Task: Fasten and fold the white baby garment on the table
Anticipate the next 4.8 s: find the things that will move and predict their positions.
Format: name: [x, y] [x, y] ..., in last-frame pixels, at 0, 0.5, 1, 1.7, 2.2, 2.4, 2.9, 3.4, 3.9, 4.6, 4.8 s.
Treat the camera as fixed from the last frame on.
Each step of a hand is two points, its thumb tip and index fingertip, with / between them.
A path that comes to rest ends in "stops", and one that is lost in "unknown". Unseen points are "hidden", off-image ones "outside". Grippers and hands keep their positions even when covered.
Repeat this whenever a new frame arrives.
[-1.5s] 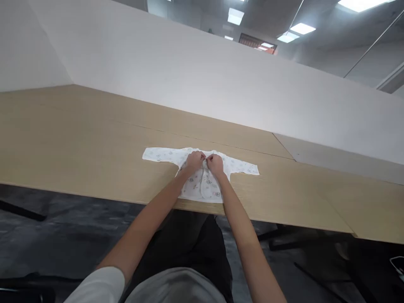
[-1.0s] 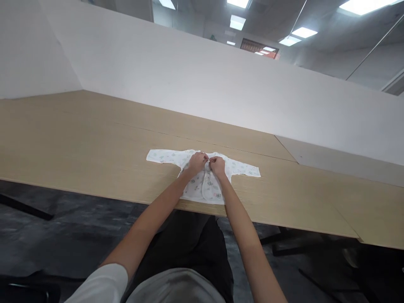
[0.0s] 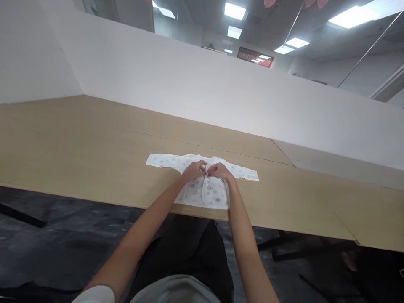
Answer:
left hand: [204, 173]/[207, 166] [203, 172]/[204, 168] [204, 171]/[204, 170] [205, 182]/[207, 173] [204, 184]/[207, 175] [204, 183]/[206, 175] [205, 183]/[207, 176] [204, 172]/[205, 170] [203, 173]/[205, 172] [204, 162]/[206, 164] [206, 164]/[207, 164]
right hand: [209, 176]/[207, 174] [208, 174]/[207, 174] [207, 173]/[207, 173] [207, 184]/[211, 185] [206, 186]/[209, 183] [205, 185]/[210, 181] [205, 184]/[208, 183] [204, 184]/[209, 184] [205, 178]/[213, 180] [209, 164]/[208, 167] [211, 165]/[209, 168]

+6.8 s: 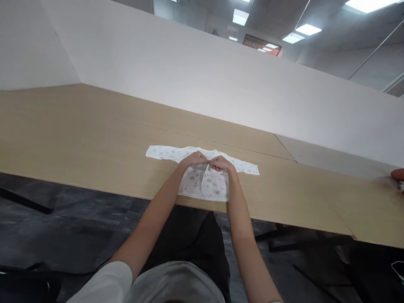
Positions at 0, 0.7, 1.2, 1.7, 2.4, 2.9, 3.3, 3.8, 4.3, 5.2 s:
white patterned baby shirt: [204, 175] [204, 175] [204, 176] [203, 175] [204, 176] [204, 176] [204, 175] [203, 176] [201, 173] [210, 157]
left hand: [207, 164]/[206, 165] [206, 165]/[208, 165] [210, 164]/[210, 160] [203, 164]/[207, 159] [204, 176]/[208, 175] [204, 176]/[206, 175] [206, 175]/[207, 171] [204, 174]/[206, 173] [192, 166]/[189, 158] [159, 145]/[159, 147]
right hand: [207, 165]/[213, 167] [207, 166]/[213, 168] [207, 167]/[211, 167] [208, 166]/[213, 167] [206, 177]/[215, 175] [208, 177]/[214, 175] [207, 176]/[209, 176] [207, 176]/[208, 176] [216, 166]/[220, 169] [270, 164]/[268, 164]

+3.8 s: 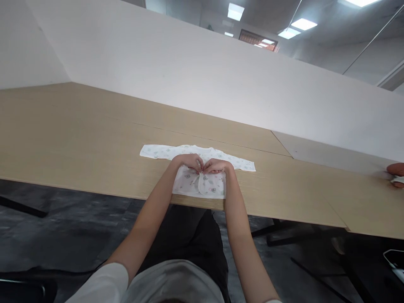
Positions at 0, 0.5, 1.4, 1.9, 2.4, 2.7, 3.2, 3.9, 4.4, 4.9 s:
white patterned baby shirt: [199, 174] [198, 172] [205, 155] [202, 169] stops
left hand: [200, 172]/[202, 171] [188, 164]/[185, 157] [153, 144]/[153, 146] [133, 153]/[130, 147] [144, 161]/[144, 154] [143, 160]/[145, 155] [142, 160]/[145, 156] [142, 159]/[145, 158] stops
right hand: [203, 174]/[204, 174] [212, 164]/[216, 167] [266, 161]/[264, 160] [266, 179]/[263, 178] [247, 166]/[245, 163] [202, 168]/[198, 167] [192, 178]/[186, 175] [193, 176]/[187, 172] [193, 174]/[189, 171] [189, 175]/[185, 172]

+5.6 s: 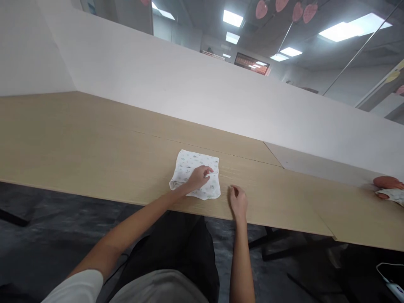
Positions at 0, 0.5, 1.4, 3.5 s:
left hand: [207, 177]/[213, 173] [212, 191]/[217, 189] [172, 182]/[182, 178] [174, 161]/[176, 155]
right hand: [233, 187]/[231, 187] [231, 188]/[227, 186] [222, 196]/[212, 189] unknown

